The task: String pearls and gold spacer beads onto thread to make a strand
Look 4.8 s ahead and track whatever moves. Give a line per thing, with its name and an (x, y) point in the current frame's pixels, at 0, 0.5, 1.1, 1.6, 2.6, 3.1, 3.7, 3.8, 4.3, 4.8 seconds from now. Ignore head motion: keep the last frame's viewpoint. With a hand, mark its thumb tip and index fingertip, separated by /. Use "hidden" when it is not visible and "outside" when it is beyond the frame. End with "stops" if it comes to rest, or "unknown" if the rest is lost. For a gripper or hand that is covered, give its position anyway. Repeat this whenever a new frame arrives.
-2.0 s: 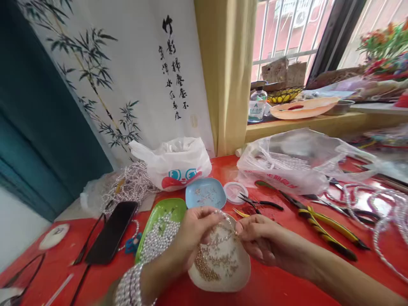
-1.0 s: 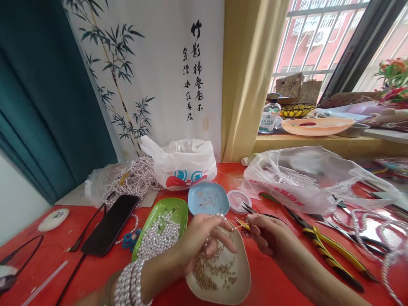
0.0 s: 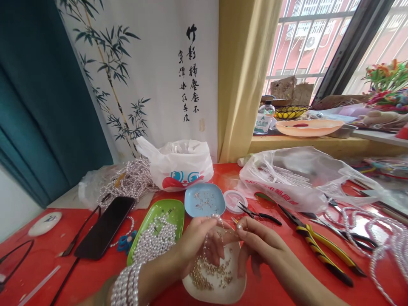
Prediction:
pearl bracelet with gold beads: (217, 233) (223, 239) (261, 235) (301, 206) (249, 197) (248, 198) (254, 213) (257, 222) (258, 226) (258, 216)
small clear plastic pouch: hidden hidden hidden hidden (235, 208) (234, 213) (249, 230) (253, 242) (258, 264) (254, 229)
left hand: (218, 215)/(227, 224) (225, 224)/(226, 227) (236, 228)/(236, 232) (237, 182)/(233, 178) (236, 214)/(231, 216) (236, 221)/(237, 228) (221, 201)/(235, 200) (230, 237)/(238, 211) (247, 271)/(255, 273) (241, 238)/(239, 247)
right hand: (235, 228)/(236, 240) (240, 219)/(240, 223) (262, 203)/(264, 220) (298, 180)/(311, 198) (240, 198)/(249, 207) (235, 196)/(244, 207) (250, 217)/(256, 228) (249, 223)/(262, 240) (246, 228)/(256, 247) (254, 203)/(242, 201)

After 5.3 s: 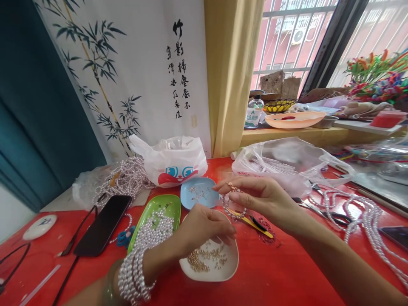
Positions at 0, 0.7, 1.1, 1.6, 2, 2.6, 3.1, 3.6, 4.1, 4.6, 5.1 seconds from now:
pearl bracelet with gold beads: (235, 201) (225, 218) (231, 210) (222, 210) (223, 213) (215, 204) (211, 231) (203, 228) (209, 243) (212, 239) (205, 237)
small clear plastic pouch: (233, 212) (228, 207) (229, 207) (222, 206) (223, 209) (217, 202) (212, 226) (204, 223) (210, 237) (213, 233) (206, 230)
left hand: (236, 228)/(236, 236) (236, 228)/(236, 207) (219, 196)/(228, 197) (222, 199)/(231, 194) (223, 199)/(233, 194) (209, 186)/(216, 189) (211, 192)/(228, 198) (202, 189)/(229, 198) (213, 203)/(237, 210) (217, 203)/(238, 208) (211, 199)/(231, 206)
right hand: (228, 196)/(218, 194) (229, 196)/(222, 191) (236, 187)/(229, 188) (225, 194)/(222, 195) (226, 193)/(224, 197) (256, 164)/(250, 170) (183, 127)/(184, 125) (181, 144)/(182, 142) (178, 142)/(178, 140) unknown

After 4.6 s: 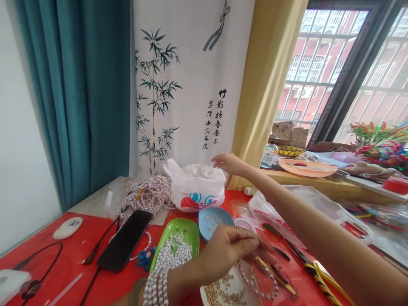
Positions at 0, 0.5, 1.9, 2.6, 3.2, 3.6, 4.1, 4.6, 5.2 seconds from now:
pearl bracelet with gold beads: (258, 275) (252, 272) (244, 261) outside outside outside outside outside outside
small clear plastic pouch: (259, 269) (253, 266) (244, 255) outside outside outside outside outside outside
left hand: (264, 242)/(278, 251) (260, 237)/(271, 248) (244, 223)/(246, 223) (298, 301)/outside outside outside outside outside outside

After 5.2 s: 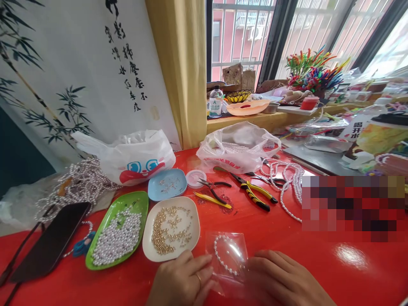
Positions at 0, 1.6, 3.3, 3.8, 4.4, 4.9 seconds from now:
pearl bracelet with gold beads: (229, 254) (231, 265) (229, 265) (234, 250) hidden hidden
small clear plastic pouch: (227, 259) (228, 264) (225, 265) (232, 252) hidden hidden
left hand: (208, 275)/(214, 269) (208, 274)/(207, 288) (212, 299)/outside unknown

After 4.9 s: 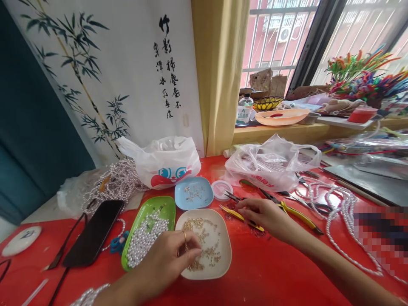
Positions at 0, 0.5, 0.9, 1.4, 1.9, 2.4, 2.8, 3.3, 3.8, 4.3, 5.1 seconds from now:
round translucent thread spool: (222, 190) (222, 190) (222, 190) (222, 190) (228, 184) (224, 178) (218, 179) (210, 176) (208, 171) (202, 183) (195, 197)
left hand: (200, 250)/(201, 257) (241, 240)/(239, 233) (210, 221)/(205, 227) (212, 197)/(214, 198) (221, 180)/(221, 179) (218, 172)/(214, 172) (213, 178)/(211, 170) (203, 176)/(201, 168) (201, 176)/(201, 166) (196, 183)/(202, 178) (199, 191)/(205, 185)
right hand: (239, 209)/(236, 213) (229, 225)/(222, 228) (249, 185)/(248, 186) (248, 191)/(250, 196) (296, 152)/(294, 157) (256, 201)/(256, 183) (232, 193)/(228, 190) (241, 223)/(228, 189) (222, 182)/(217, 185) (244, 179)/(238, 184) (292, 169)/(285, 167)

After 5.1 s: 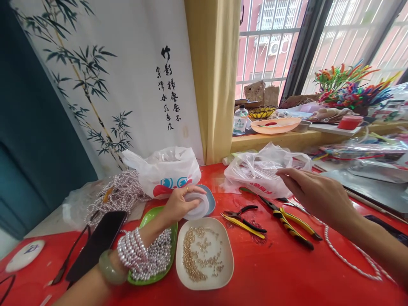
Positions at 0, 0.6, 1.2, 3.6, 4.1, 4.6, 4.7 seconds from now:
round translucent thread spool: (196, 206) (195, 208) (197, 203) (231, 192) hidden hidden hidden
left hand: (200, 200)/(205, 194) (197, 196)/(197, 193) (199, 191)/(199, 187) (230, 183)/(226, 180) (243, 191)/(251, 196) (223, 199)/(222, 192) (211, 202)/(211, 198)
right hand: (285, 177)/(279, 175) (308, 196)/(299, 193) (262, 198)/(241, 197) (404, 183)/(318, 179) (242, 213)/(222, 181) (219, 239)/(205, 186) (218, 242)/(202, 191)

